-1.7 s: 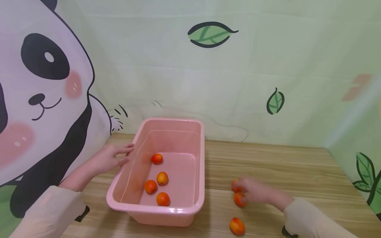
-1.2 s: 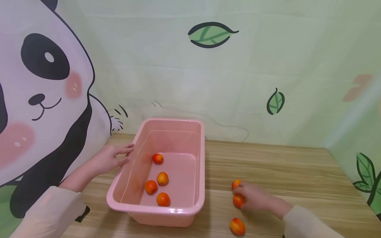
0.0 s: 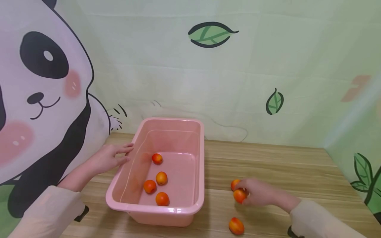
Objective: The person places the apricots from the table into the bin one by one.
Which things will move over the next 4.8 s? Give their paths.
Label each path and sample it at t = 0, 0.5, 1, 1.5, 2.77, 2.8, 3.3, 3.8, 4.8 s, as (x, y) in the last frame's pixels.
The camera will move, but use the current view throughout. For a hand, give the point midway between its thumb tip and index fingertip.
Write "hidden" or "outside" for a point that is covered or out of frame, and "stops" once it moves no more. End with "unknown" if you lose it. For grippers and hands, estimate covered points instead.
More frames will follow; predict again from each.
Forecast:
orange-red apricot: (240, 196) (233, 183) (224, 167) (212, 159) (167, 163) (166, 162) (157, 156) (157, 156) (168, 159)
right hand: (233, 191) (226, 180) (217, 165) (205, 158) (166, 163) (166, 162) (158, 155) (155, 154) (163, 155)

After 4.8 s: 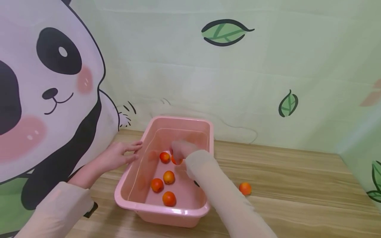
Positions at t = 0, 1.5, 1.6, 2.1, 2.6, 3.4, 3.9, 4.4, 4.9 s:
orange-red apricot: (177, 159) (180, 169) stops
right hand: (171, 155) (201, 149) (207, 150) (226, 164) (236, 175) (238, 186) (239, 187) (241, 188) (242, 182)

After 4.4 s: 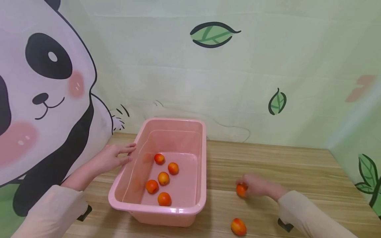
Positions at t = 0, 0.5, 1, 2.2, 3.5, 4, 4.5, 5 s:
orange-red apricot: (242, 190) (242, 184) (239, 175) (206, 154) (173, 176) (175, 181) (177, 191) (177, 191)
right hand: (234, 185) (235, 179) (232, 171) (202, 152) (172, 174) (173, 180) (173, 177) (186, 165)

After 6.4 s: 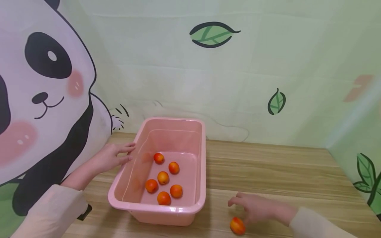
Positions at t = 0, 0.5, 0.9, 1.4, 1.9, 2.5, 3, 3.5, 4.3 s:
orange-yellow apricot: (238, 226) (238, 226) (237, 226) (237, 210) (232, 188) (220, 165) (199, 161) (184, 165) hidden
right hand: (229, 207) (232, 217) (231, 219) (230, 204) (226, 184) (214, 164) (196, 160) (181, 163) unknown

